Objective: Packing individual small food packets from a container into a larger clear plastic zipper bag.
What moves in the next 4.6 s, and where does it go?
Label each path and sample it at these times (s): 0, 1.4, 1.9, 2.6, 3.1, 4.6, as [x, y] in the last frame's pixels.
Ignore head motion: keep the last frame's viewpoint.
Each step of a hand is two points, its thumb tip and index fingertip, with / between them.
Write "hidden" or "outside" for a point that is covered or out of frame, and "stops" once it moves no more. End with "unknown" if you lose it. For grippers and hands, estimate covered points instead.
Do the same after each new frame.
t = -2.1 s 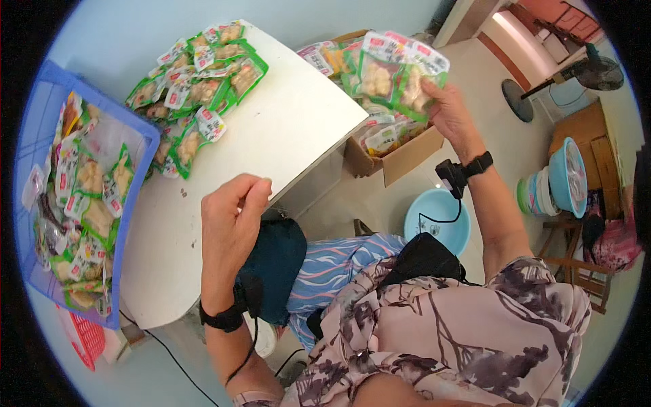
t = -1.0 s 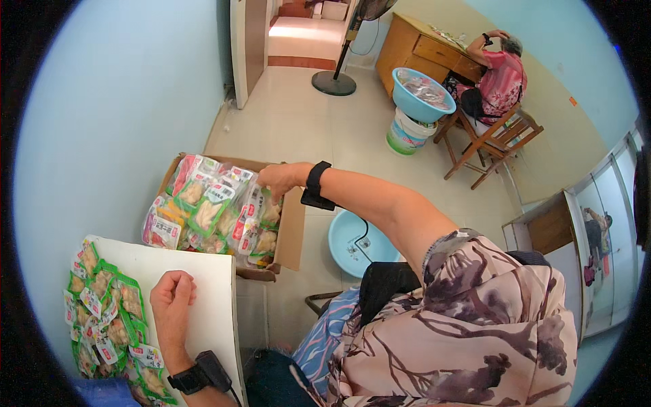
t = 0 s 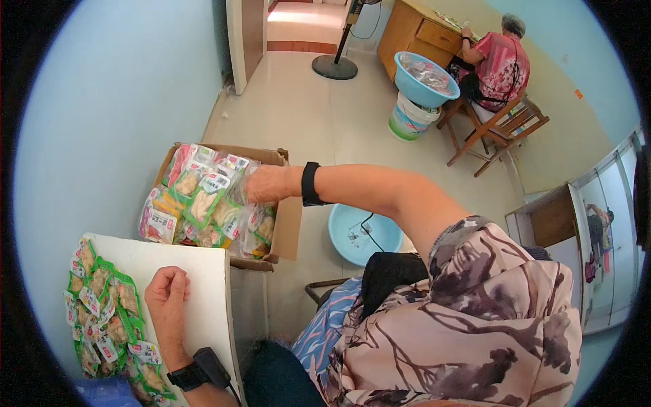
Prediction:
clear zipper bag full of snack packets: [251, 216] [253, 192] stops
left hand: [180, 272]/[184, 277] [182, 259]/[187, 262] [184, 257]/[187, 258] [184, 254]/[187, 249] stops
right hand: [260, 195]/[262, 194] [196, 235]/[193, 219] [195, 258]/[187, 236] [196, 251]/[186, 233] stops

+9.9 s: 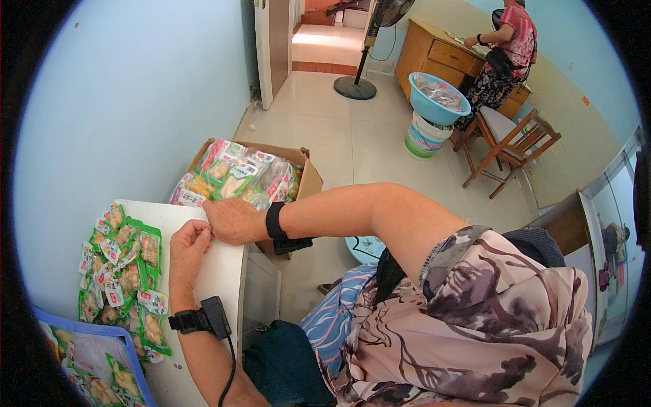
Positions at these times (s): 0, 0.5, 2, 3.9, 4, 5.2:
left hand: [209, 229]/[212, 230] [209, 230]/[212, 229] [254, 241]/[252, 241] stops
right hand: [213, 226]/[215, 211] [214, 226]/[215, 211] [153, 272]/[114, 234] [234, 214]/[216, 203] [234, 214]/[216, 203] [231, 220]/[215, 206]

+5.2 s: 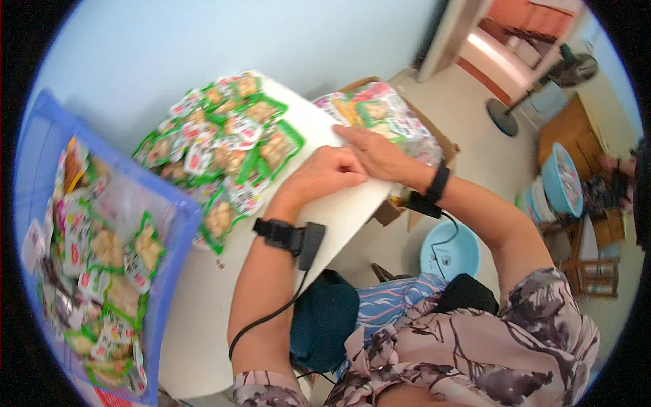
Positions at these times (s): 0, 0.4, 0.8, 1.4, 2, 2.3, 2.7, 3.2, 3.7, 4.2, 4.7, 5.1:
clear zipper bag with red seal line: [130, 207] [130, 207] [130, 207] [130, 207] [130, 207] [130, 207] [130, 207] [130, 207] [130, 207] [130, 207] [130, 207] [121, 190]
left hand: [361, 179]/[357, 180] [357, 179]/[354, 180] [352, 179]/[349, 180] [349, 177]/[347, 179] [347, 179]/[345, 180] [346, 178]/[345, 179] [344, 178]/[344, 179] [352, 178]/[349, 181] [353, 191]/[352, 187] [244, 306]/[240, 300] [197, 328]/[197, 325] [201, 326]/[201, 324]
right hand: [348, 149]/[339, 128] [345, 147]/[335, 130] [341, 147]/[330, 131] [338, 147]/[328, 130] [335, 147]/[326, 132] [334, 147]/[328, 134] [334, 147]/[326, 132] [338, 147]/[328, 131] [337, 143]/[325, 127] [342, 135]/[333, 121] [158, 204]/[135, 211] [127, 179]/[129, 182]

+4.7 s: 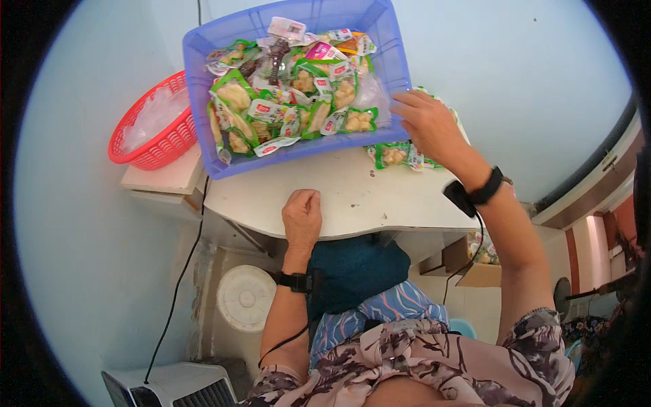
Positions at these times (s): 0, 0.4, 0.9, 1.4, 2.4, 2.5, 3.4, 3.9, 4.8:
clear zipper bag with red seal line: [373, 97] [371, 89] [372, 74] [395, 74] [375, 202] [375, 202] [366, 201] [365, 200] [356, 194]
left hand: [315, 194]/[315, 194] [321, 195]/[319, 195] [317, 192]/[316, 192] [320, 196]/[319, 194] [312, 209]/[311, 212] [311, 209]/[310, 213] [298, 175]/[281, 171] [298, 205]/[298, 194] [402, 225]/[398, 211]
right hand: [408, 118]/[397, 106] [383, 90]/[380, 92] [395, 38]/[394, 37] [456, 95]/[455, 100] [431, 178]/[424, 184] [431, 177]/[425, 184] [421, 187]/[422, 194] [415, 185]/[416, 192] [406, 203]/[400, 199]

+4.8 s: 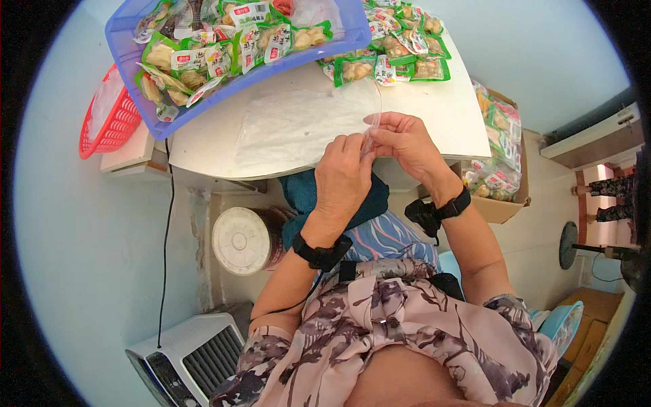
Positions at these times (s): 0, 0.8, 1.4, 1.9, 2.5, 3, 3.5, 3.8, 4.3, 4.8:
clear zipper bag with red seal line: [310, 124] [310, 119] [302, 121] [300, 122] [302, 124] [285, 122] [303, 124] [316, 124] stops
green and white snack packet: [363, 70] [363, 70] [361, 73] [399, 79] [366, 145] [310, 125] [287, 134] [276, 126] stops
left hand: [371, 154]/[363, 138] [324, 132]/[319, 123] [321, 145]/[319, 130] [325, 151]/[322, 141] [352, 140]/[349, 134] [346, 139]/[342, 134] [356, 143]/[356, 137] [337, 142]/[338, 136] [323, 141]/[324, 133] [341, 170]/[338, 152]
right hand: [373, 128]/[367, 123] [390, 105]/[391, 89] [380, 77]/[370, 55] [412, 92]/[412, 84] [382, 154]/[371, 128] [342, 139]/[328, 119] [328, 139]/[319, 129] [302, 138]/[296, 132] [342, 151]/[335, 147] [449, 76]/[434, 60]

